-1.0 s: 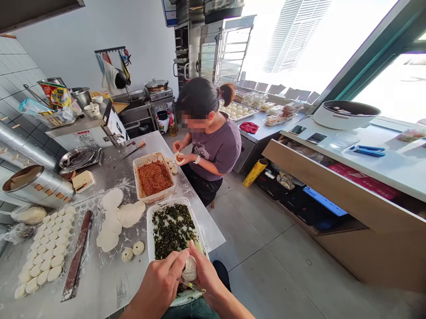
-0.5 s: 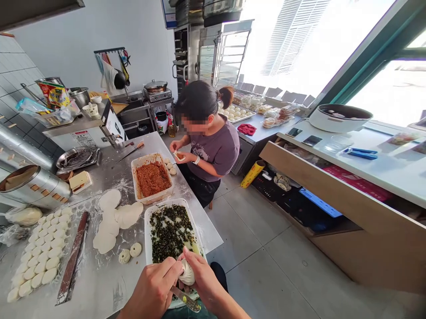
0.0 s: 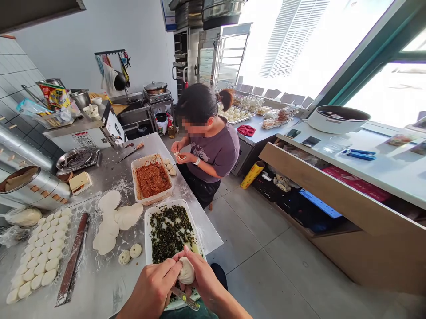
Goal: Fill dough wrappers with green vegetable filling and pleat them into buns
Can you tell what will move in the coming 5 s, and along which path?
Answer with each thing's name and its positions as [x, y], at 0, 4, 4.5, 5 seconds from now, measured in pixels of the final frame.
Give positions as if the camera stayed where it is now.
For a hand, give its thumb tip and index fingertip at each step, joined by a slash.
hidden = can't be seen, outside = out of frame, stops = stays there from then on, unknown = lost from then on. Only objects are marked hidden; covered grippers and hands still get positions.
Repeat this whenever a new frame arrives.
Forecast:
pleated white bun: [186, 270] [110, 261] stops
round white dough wrapper: [104, 241] [104, 241] [109, 229] [133, 251]
flat metal filling spatula: [184, 297] [106, 260] [100, 232] [102, 247]
left hand: [171, 279]/[183, 268] [109, 265]/[106, 254] [102, 234]/[98, 231] [114, 245]/[117, 245]

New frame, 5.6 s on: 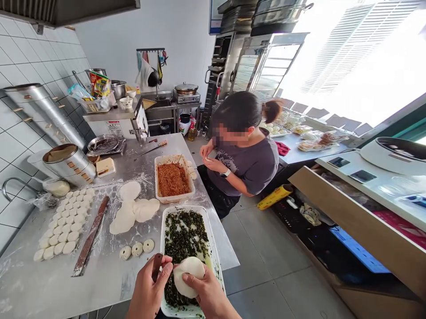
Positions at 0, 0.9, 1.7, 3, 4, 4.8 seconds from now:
round white dough wrapper: [189, 276] [188, 280] [194, 294] [239, 309] [219, 269] [237, 296]
flat metal filling spatula: [157, 265] [165, 274] [173, 283] hidden [204, 271] [195, 282]
left hand: [170, 264]/[172, 262] [181, 273]/[178, 276] [187, 283]/[186, 275] [189, 298]/[189, 296] [190, 283]/[208, 271] [189, 285]/[197, 285]
right hand: [184, 274]/[183, 267] [188, 282]/[184, 264] [191, 286]/[184, 281] [242, 289]/[233, 284] [228, 254]/[218, 250] [237, 279]/[230, 275]

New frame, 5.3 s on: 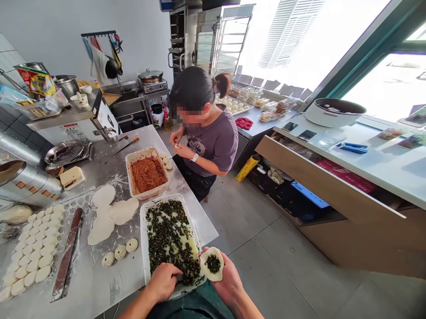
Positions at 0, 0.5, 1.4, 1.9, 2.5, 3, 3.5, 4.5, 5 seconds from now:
round white dough wrapper: [212, 264] [195, 251] [189, 242] [195, 246] [198, 252] [213, 262] [215, 271] [191, 244] [191, 244]
flat metal filling spatula: [179, 276] [180, 249] [181, 248] [172, 244] [166, 241] [170, 249] [173, 250] [180, 252] [184, 255]
left hand: [176, 280]/[185, 276] [172, 254]/[180, 245] [170, 261]/[184, 248] [165, 251]/[170, 242] [159, 251]/[165, 243] [168, 258]/[176, 254] [187, 277]/[189, 275] [169, 265]/[184, 249] [175, 260]/[183, 251]
right hand: [213, 249]/[206, 248] [198, 237]/[193, 237] [197, 227]/[190, 227] [203, 230]/[196, 230] [205, 234]/[200, 236] [214, 247]/[209, 244] [217, 256]/[211, 253] [198, 229]/[192, 229] [198, 230]/[191, 229]

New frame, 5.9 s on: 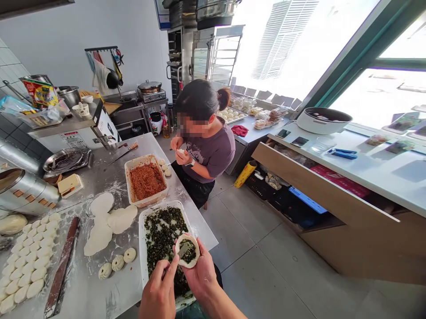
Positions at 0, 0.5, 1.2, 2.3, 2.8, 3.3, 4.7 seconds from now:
round white dough wrapper: [187, 251] [190, 255] [212, 271] [193, 251] [199, 259] [187, 273] [187, 270]
flat metal filling spatula: [180, 253] [171, 260] hidden [185, 253] [165, 256] [177, 263] [181, 270]
left hand: [170, 274]/[179, 255] [158, 270]/[168, 253] [180, 289]/[178, 291] [171, 269]/[184, 253] [164, 265]/[167, 256] [181, 260]/[187, 258] [175, 260]/[181, 260]
right hand: [195, 237]/[188, 234] [199, 237]/[190, 236] [210, 258]/[204, 254] [200, 236]/[193, 235] [210, 239]/[199, 242] [187, 262]/[183, 258] [182, 264]/[177, 258]

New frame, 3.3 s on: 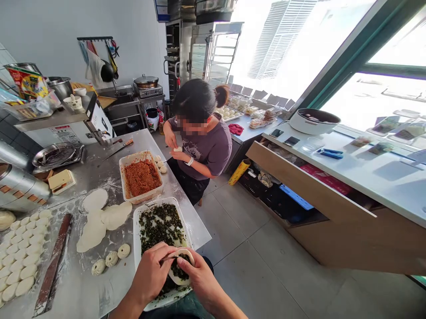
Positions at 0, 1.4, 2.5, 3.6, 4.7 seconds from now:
flat metal filling spatula: [170, 258] [174, 264] hidden [177, 273] [181, 279]
left hand: [175, 255]/[181, 252] [169, 255]/[174, 255] [169, 258]/[175, 258] [171, 262]/[177, 258] [170, 267]/[179, 258]
right hand: [181, 257]/[176, 253] [175, 259]/[171, 253] [174, 265]/[170, 254] unknown

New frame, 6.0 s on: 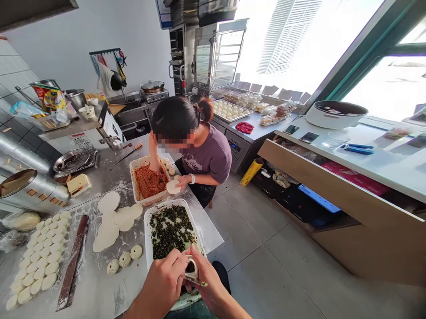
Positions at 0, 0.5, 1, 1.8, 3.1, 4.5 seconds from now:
round white dough wrapper: [190, 269] [191, 269] [190, 270] [188, 267] [187, 270] [142, 271]
flat metal filling spatula: [191, 280] [191, 281] [189, 283] [185, 283] [183, 300] [131, 276]
left hand: [182, 266]/[191, 259] [182, 270]/[191, 256] [180, 268]/[189, 262] [177, 270]/[187, 262] [172, 275]/[183, 271] [135, 273]/[139, 273]
right hand: [194, 243]/[183, 260] [193, 242]/[183, 259] [191, 244]/[181, 260] [188, 242]/[180, 259] [183, 243]/[178, 260] [180, 247]/[175, 261]

